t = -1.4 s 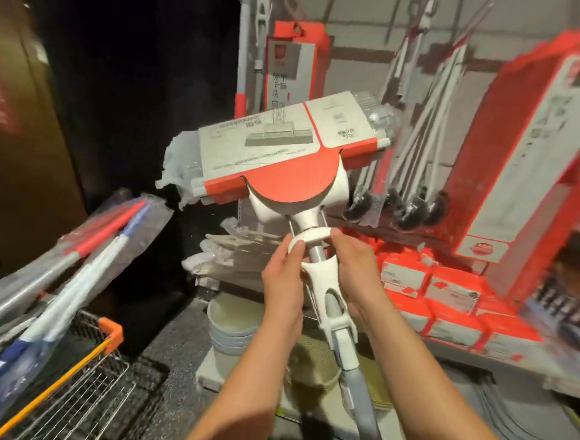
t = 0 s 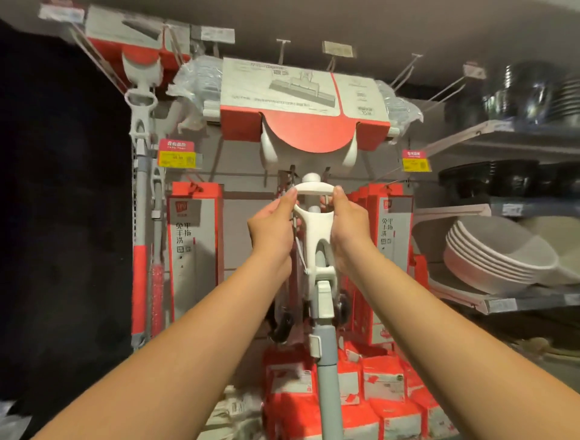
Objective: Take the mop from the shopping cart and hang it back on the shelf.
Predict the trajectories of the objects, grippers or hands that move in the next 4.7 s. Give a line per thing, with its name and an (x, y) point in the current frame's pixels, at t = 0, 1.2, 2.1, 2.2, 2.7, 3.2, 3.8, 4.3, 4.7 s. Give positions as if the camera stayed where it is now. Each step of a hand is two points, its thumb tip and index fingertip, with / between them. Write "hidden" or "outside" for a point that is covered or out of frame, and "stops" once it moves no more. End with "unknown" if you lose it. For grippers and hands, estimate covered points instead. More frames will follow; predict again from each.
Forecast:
sponge mop with red and white sleeve: (317, 245) (340, 123) (320, 90) (316, 92) (309, 93) (318, 91) (327, 97) (321, 89) (326, 93)
left hand: (295, 190)/(300, 195) (332, 73)/(336, 82) (318, 48)/(315, 54) (314, 51)/(312, 58) (304, 53)/(302, 63) (314, 51)/(311, 61) (318, 62)/(314, 69) (311, 58)/(309, 66) (315, 59)/(313, 65)
right hand: (335, 188)/(318, 199) (355, 75)/(347, 90) (330, 50)/(319, 60) (326, 53)/(314, 63) (314, 58)/(298, 63) (322, 60)/(307, 62) (328, 62)/(314, 66) (325, 60)/(320, 62) (330, 63)/(321, 69)

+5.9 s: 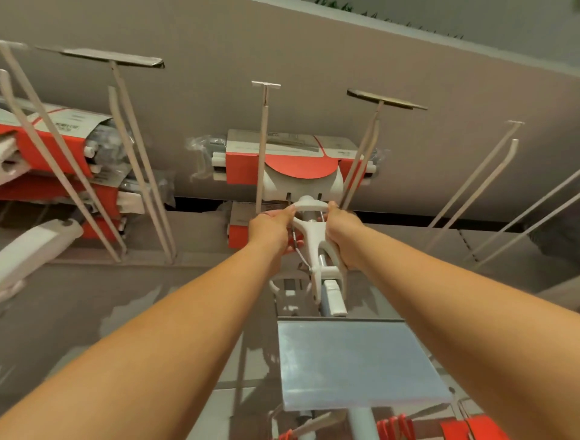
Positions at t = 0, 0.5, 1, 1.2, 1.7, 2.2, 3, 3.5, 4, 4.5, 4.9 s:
sponge mop with red and white sleeve: (319, 249) (309, 269) (308, 274) (305, 278) (304, 276) (329, 283) (329, 283) (329, 283) (329, 283) hidden hidden
left hand: (296, 207)/(297, 215) (288, 231)/(288, 233) (296, 246)/(289, 242) (294, 250)/(289, 250) (278, 272)/(268, 272) (277, 259)/(263, 273) unknown
right hand: (331, 202)/(320, 221) (323, 224)/(315, 249) (308, 239)/(304, 251) (303, 243)/(300, 262) (309, 272)/(320, 280) (335, 257)/(347, 280) unknown

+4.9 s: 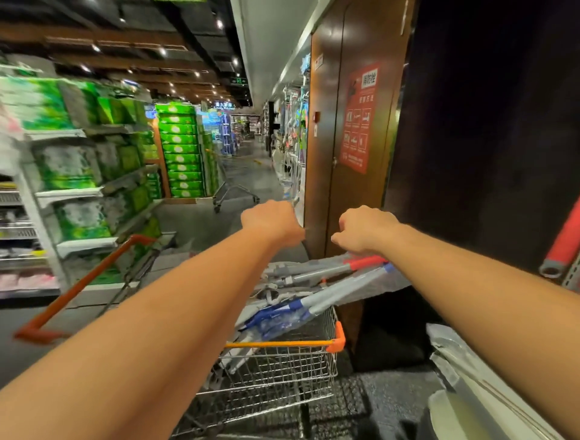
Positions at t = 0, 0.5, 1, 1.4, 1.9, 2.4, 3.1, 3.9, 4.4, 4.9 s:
sponge mop with red and white sleeve: (290, 270) (290, 270) (290, 270) (290, 270) (290, 270) (290, 270) (230, 254) (205, 195) (159, 193) (233, 205)
left hand: (298, 227)/(287, 226) (241, 254)/(228, 252) (212, 262)/(204, 258) (212, 271)/(199, 271) (222, 276)/(210, 278) (219, 273)/(211, 284) (221, 278)/(224, 281) (194, 229)/(199, 227) (170, 204)/(178, 201) (227, 194)/(235, 191)
right hand: (330, 233)/(341, 234) (271, 251)/(281, 253) (237, 251)/(246, 255) (228, 260)/(232, 259) (230, 264)/(231, 262) (218, 271)/(221, 269) (214, 272)/(217, 275) (191, 221)/(197, 228) (173, 199)/(179, 208) (237, 190)/(235, 196)

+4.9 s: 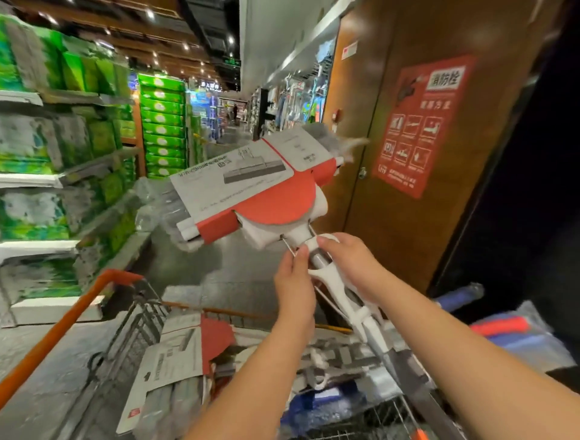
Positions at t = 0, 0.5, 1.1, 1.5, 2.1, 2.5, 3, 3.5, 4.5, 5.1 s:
sponge mop with red and white sleeve: (337, 286) outside outside hidden hidden hidden hidden hidden hidden hidden
left hand: (304, 247)/(314, 241) (547, 295)/outside outside unknown
right hand: (318, 240)/(310, 247) outside/(574, 282) outside unknown

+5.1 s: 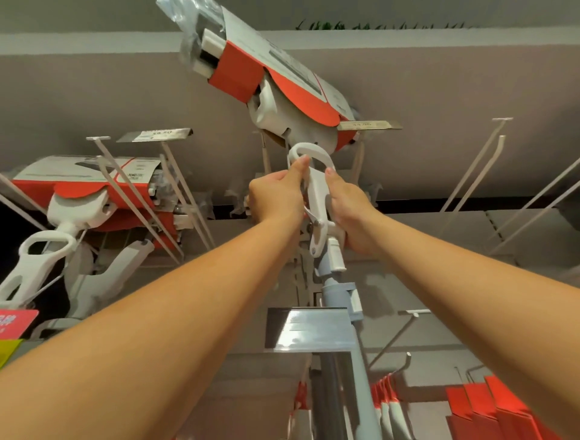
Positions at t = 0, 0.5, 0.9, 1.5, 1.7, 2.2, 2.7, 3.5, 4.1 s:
sponge mop with red and white sleeve: (320, 209) (325, 210) (323, 210) (312, 210) (318, 211) (322, 207) (333, 192) (316, 192) (321, 228)
left hand: (306, 154)/(305, 183) (312, 148)/(308, 179) (310, 156)/(310, 185) (299, 152)/(297, 181) (304, 151)/(303, 183) (304, 149)/(307, 183) (313, 139)/(315, 166) (297, 133)/(292, 159) (305, 169)/(305, 191)
right hand: (324, 166)/(309, 190) (328, 169)/(311, 188) (328, 170)/(311, 197) (313, 165)/(294, 194) (319, 168)/(299, 195) (321, 156)/(302, 189) (334, 144)/(329, 184) (317, 143)/(306, 177) (324, 181)/(301, 208)

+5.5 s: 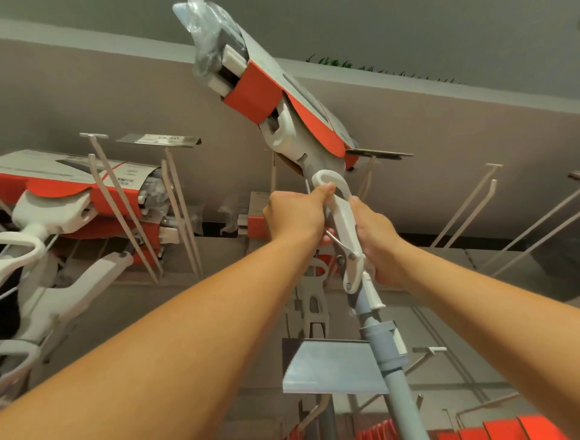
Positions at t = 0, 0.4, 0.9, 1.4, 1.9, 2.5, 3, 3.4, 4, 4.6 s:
sponge mop with red and white sleeve: (348, 240) (359, 238) (341, 260) (324, 284) (320, 304) (317, 307) (337, 307) stops
left hand: (334, 182)/(327, 205) (353, 176)/(340, 199) (332, 205)/(320, 225) (314, 248)/(314, 260) (306, 272)/(308, 281) (307, 302)/(300, 313) (307, 299)/(288, 309) (292, 316)/(256, 337) unknown
right hand: (349, 196)/(327, 219) (349, 194)/(328, 215) (346, 221)/(322, 238) (332, 251)/(316, 276) (319, 274)/(318, 302) (322, 298)/(340, 321) (363, 312)/(390, 324) (389, 344)/(400, 357) unknown

